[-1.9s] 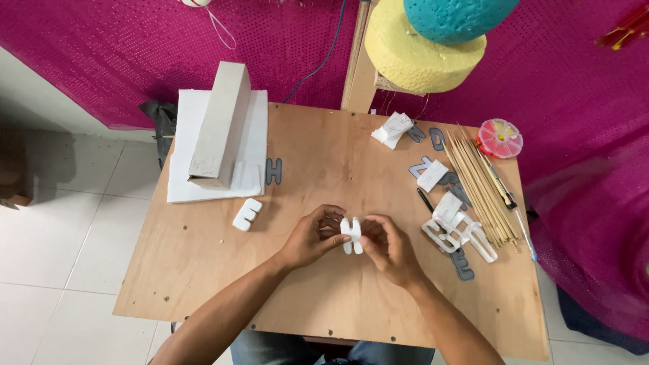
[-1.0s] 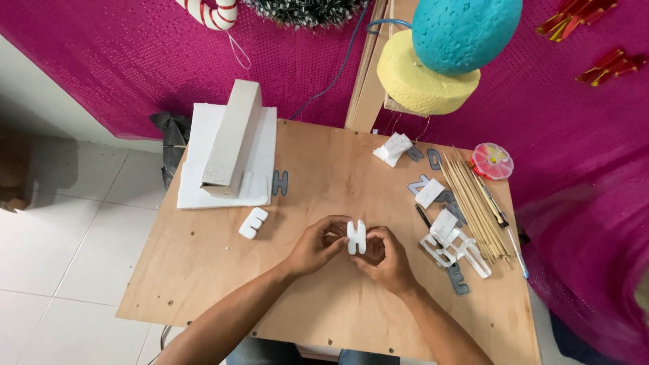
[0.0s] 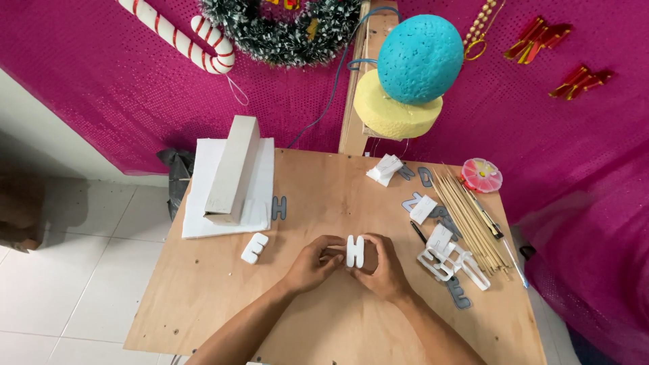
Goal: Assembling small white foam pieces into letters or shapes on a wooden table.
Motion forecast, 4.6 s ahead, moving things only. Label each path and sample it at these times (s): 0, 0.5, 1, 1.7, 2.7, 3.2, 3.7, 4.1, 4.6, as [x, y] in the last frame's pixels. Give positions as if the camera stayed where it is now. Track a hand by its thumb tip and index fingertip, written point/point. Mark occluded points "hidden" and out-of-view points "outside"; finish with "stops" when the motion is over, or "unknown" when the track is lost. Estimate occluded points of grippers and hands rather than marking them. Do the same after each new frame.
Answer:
white foam letter H: [355, 251] [354, 250] [368, 234] [370, 200] [352, 194] stops
left hand: [341, 257]/[344, 244] [325, 250]/[327, 243] [325, 247]/[327, 240] [329, 207]/[333, 198] [346, 192]/[348, 182] stops
right hand: [349, 270]/[362, 238] [353, 274]/[360, 235] [375, 253]/[378, 218] [380, 208]/[369, 198] [361, 196]/[356, 185] stops

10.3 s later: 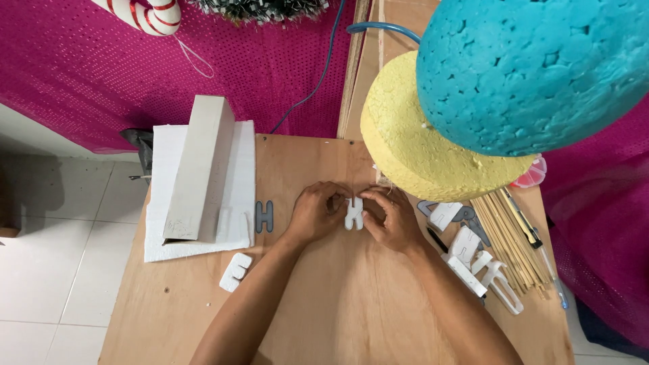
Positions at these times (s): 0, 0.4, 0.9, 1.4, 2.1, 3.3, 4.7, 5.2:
white foam letter H: [354, 214] [354, 213] [355, 213] [353, 208] [370, 184] [396, 284] [368, 305] [368, 305]
small white foam offcut: hidden hidden hidden hidden hidden hidden [349, 285] [373, 288]
left hand: [346, 205]/[349, 197] [347, 205]/[349, 196] [346, 205]/[349, 195] [338, 192]/[347, 189] [319, 185]/[330, 178] [359, 273]/[344, 240] [359, 284]/[350, 281] [384, 318]/[383, 304]
right hand: [365, 214]/[361, 197] [361, 234]/[355, 197] [362, 234]/[357, 195] [362, 229]/[357, 194] [362, 197]/[383, 189] [367, 265]/[406, 242] [395, 288]/[391, 265] [389, 297]/[393, 276]

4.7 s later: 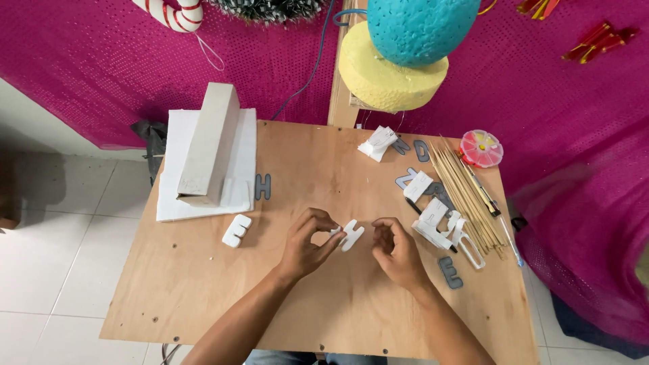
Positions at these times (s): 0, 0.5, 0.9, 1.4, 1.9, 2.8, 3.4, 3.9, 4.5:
white foam letter H: [351, 235] [351, 235] [351, 235] [344, 239] [347, 236] [351, 225] [338, 212] [335, 198] [334, 195]
small white foam offcut: [336, 231] [355, 237] [449, 224] hidden hidden hidden hidden hidden hidden
left hand: [343, 231]/[336, 228] [364, 258]/[362, 240] [346, 255]/[338, 233] [334, 249]/[344, 229] [337, 250]/[345, 229] [342, 252]/[345, 220] [339, 236]/[337, 219] [342, 227]/[335, 214] [335, 223]/[333, 209]
right hand: [375, 246]/[372, 225] [370, 249]/[374, 232] [444, 224]/[447, 210] [351, 258]/[356, 229] [359, 248]/[358, 229] [368, 248]/[362, 212] [377, 194]/[371, 189] [368, 200]/[361, 196] [347, 233]/[346, 207]

